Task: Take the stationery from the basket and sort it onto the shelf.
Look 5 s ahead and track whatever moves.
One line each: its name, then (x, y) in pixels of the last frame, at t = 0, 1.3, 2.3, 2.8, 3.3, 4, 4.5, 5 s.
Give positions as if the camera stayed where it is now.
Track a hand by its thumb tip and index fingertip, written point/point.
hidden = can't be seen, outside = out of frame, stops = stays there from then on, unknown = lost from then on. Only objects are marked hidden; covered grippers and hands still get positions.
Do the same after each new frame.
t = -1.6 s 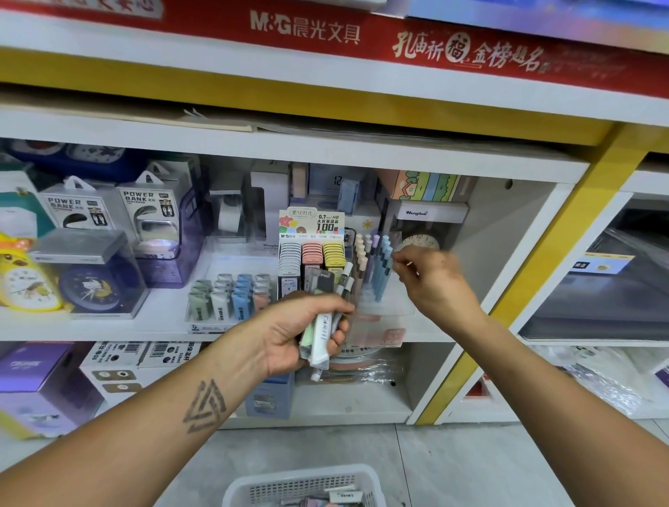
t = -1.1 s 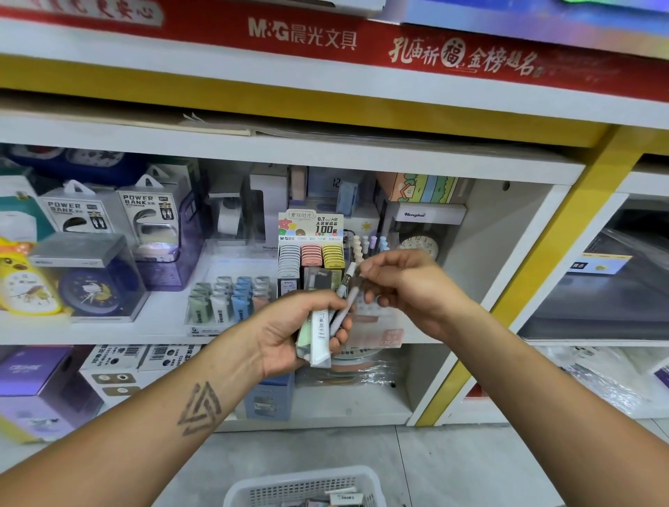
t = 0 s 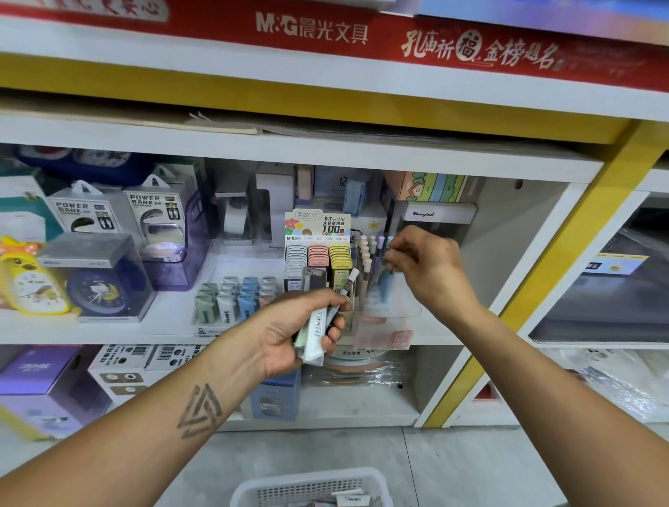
cream mechanical pencil: (346, 289) (401, 261) hidden hidden hidden hidden hidden hidden
white eraser: (316, 333) (338, 328) (348, 317) (354, 278) (309, 277) (249, 261) (232, 273) hidden
green eraser: (301, 337) (323, 327) (334, 325) (325, 318) (219, 294) (142, 306) (150, 303) (172, 282)
white-capped pencil lead case: (314, 280) (329, 286) (315, 301) (298, 297) (195, 282) (113, 305) (123, 307) (132, 294)
left hand: (350, 306)/(353, 315) (355, 318)/(365, 313) (353, 311)/(365, 309) (329, 294)/(336, 294) (230, 274)/(234, 278) (141, 290)/(158, 289) (139, 300)/(159, 291) (161, 284)/(162, 270)
right hand: (391, 252)/(391, 252) (423, 243)/(426, 246) (388, 251)/(383, 252) (365, 260)/(358, 250) (318, 272)/(312, 265) (260, 254)/(255, 243) (238, 265)/(231, 263) (179, 268)/(184, 301)

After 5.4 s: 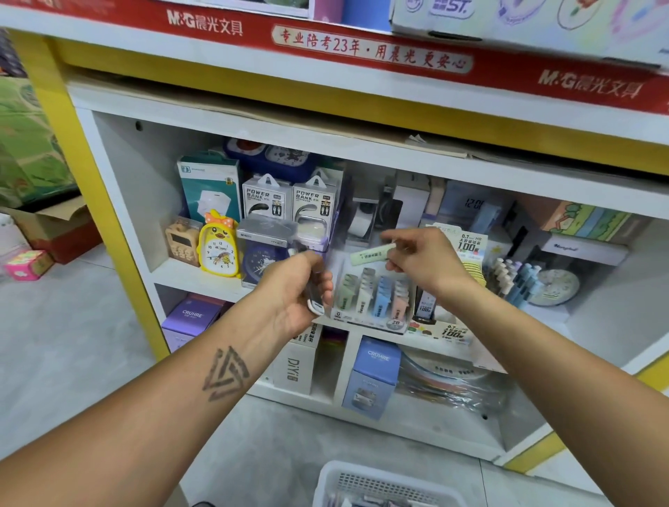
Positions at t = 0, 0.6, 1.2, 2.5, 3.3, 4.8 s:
green eraser: (372, 255) (351, 273) hidden hidden hidden hidden
green eraser: (291, 254) (277, 255) (316, 267) (353, 259) hidden hidden
white-capped pencil lead case: (311, 284) (303, 278) (325, 295) (300, 282) (350, 271) (431, 301)
left hand: (320, 263)/(328, 267) (302, 267)/(320, 268) (332, 286)/(338, 281) (308, 272)/(315, 271) (347, 264)/(345, 262) (409, 332)/(411, 332)
right hand: (393, 253)/(382, 238) (355, 267)/(346, 264) (320, 240)/(315, 242) (354, 255)/(351, 247) (366, 291)/(355, 259) (458, 299)/(433, 274)

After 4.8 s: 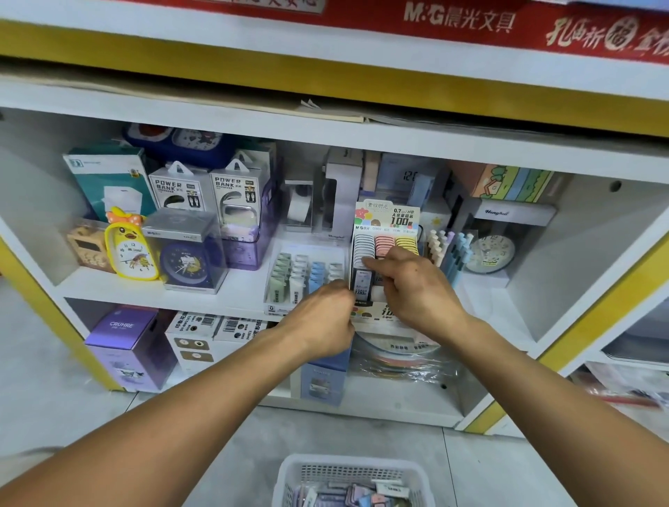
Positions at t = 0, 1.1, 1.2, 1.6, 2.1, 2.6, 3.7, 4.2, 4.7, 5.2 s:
bunch of lead cases and pencils: hidden outside outside outside outside (377, 505) (378, 420) (360, 279) (357, 275) (366, 276)
yellow-capped pencil lead case: hidden hidden hidden hidden hidden hidden (426, 406) (434, 261) (408, 284) hidden
blue mechanical pencil: hidden hidden hidden hidden hidden hidden (317, 454) (329, 320) (329, 319) (335, 325)
left hand: (341, 318)/(343, 318) outside outside outside/(367, 482) outside/(371, 505) outside/(372, 503) (389, 460)/(391, 439) (377, 296)/(384, 291) (372, 293)/(378, 293) (391, 297)/(396, 286)
right hand: (389, 278)/(363, 253) outside outside outside outside outside (438, 396)/(427, 399) (453, 243)/(452, 229) (417, 262)/(412, 263) (387, 249)/(398, 253)

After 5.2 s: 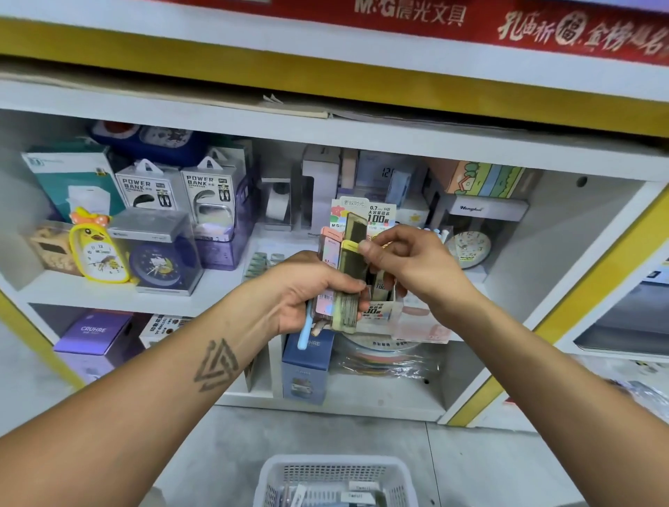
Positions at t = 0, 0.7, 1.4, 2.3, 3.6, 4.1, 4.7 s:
bunch of lead cases and pencils: (339, 274) (348, 272) (328, 253) (334, 268) (341, 275) (301, 258) (296, 253)
yellow-capped pencil lead case: (349, 284) (370, 272) (388, 285) hidden hidden hidden hidden
yellow-capped pencil lead case: (355, 229) (372, 226) (345, 237) (364, 265) (385, 282) stops
pink-capped pencil lead case: hidden hidden hidden hidden (375, 262) (390, 251) (372, 253)
pink-capped pencil lead case: hidden hidden hidden hidden (359, 259) (312, 247) (310, 238)
pink-capped pencil lead case: (328, 272) (344, 271) (319, 256) (330, 266) (334, 272) (290, 256) (291, 251)
blue mechanical pencil: (307, 324) (327, 322) (309, 309) (314, 316) (305, 322) (277, 307) (282, 305)
left hand: (364, 295)/(369, 284) (375, 263)/(381, 262) (347, 251)/(352, 252) (366, 251)/(367, 262) (370, 270)/(373, 280) (322, 252)/(328, 261) (319, 244)/(325, 251)
right hand: (359, 247)/(372, 251) (379, 246)/(376, 253) (401, 263)/(378, 250) (380, 254)/(361, 228) (386, 232)/(382, 227) (411, 214)/(411, 209) (379, 229)/(381, 219)

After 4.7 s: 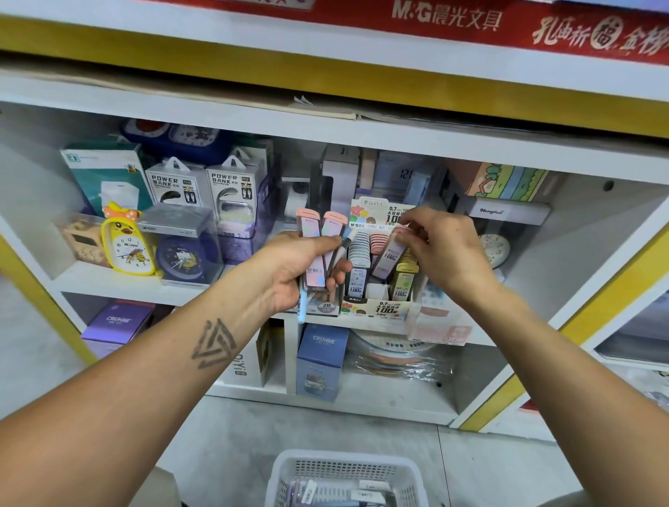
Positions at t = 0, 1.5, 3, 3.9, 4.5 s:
pink-capped pencil lead case: (331, 236) (394, 254) hidden hidden hidden
pink-capped pencil lead case: (313, 249) (307, 253) (315, 244) (228, 231) (233, 235)
blue eraser: hidden (335, 240) (360, 261) (324, 237) (313, 259)
pale pink mechanical pencil: hidden (333, 256) (342, 235) (243, 224) (247, 229)
blue mechanical pencil: (303, 301) (301, 307) (297, 305) (234, 289) (234, 294)
left hand: (341, 243)/(346, 250) (335, 251)/(342, 258) (347, 254)/(344, 254) (256, 227)/(264, 232) (261, 233)/(269, 238)
right hand: (399, 230)/(401, 219) (400, 232)/(402, 227) (349, 274)/(346, 247) (337, 221)/(333, 215) (317, 249)/(311, 242)

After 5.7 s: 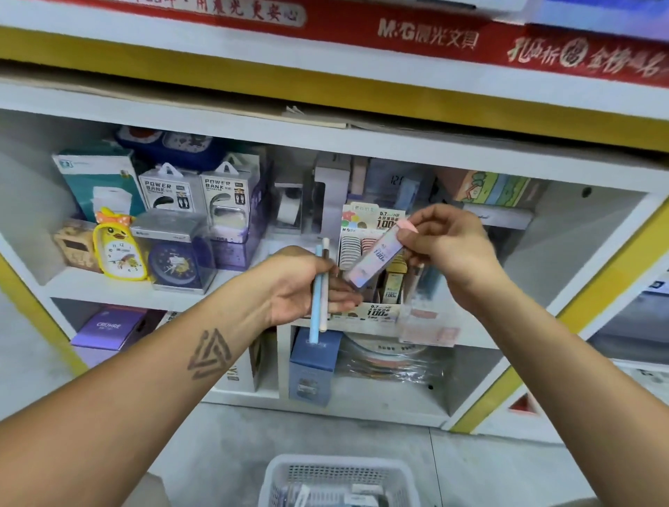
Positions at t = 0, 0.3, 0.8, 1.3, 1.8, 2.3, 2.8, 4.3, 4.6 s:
pink-capped pencil lead case: (379, 255) (377, 273) hidden hidden hidden hidden hidden hidden hidden
pale pink mechanical pencil: (324, 286) (326, 292) (344, 303) (457, 256) (431, 281) (426, 278) (420, 278) hidden hidden
blue mechanical pencil: (316, 295) (315, 300) (328, 312) (348, 297) (369, 299) (371, 297) (376, 298) (452, 277) (446, 280)
left hand: (336, 265)/(349, 277) (344, 268)/(351, 275) (365, 286)/(370, 293) (367, 268)/(381, 275) (388, 277)/(391, 273) (389, 276)/(387, 270) (393, 278)/(391, 270) (416, 310)/(413, 302) (421, 308)/(412, 303)
right hand: (399, 235)/(407, 230) (381, 257)/(384, 253) (365, 258)/(363, 253) (477, 221)/(484, 219) (449, 252)/(452, 251) (438, 256)/(442, 260) (429, 270)/(423, 266) (468, 265)/(470, 264) (463, 268)/(454, 262)

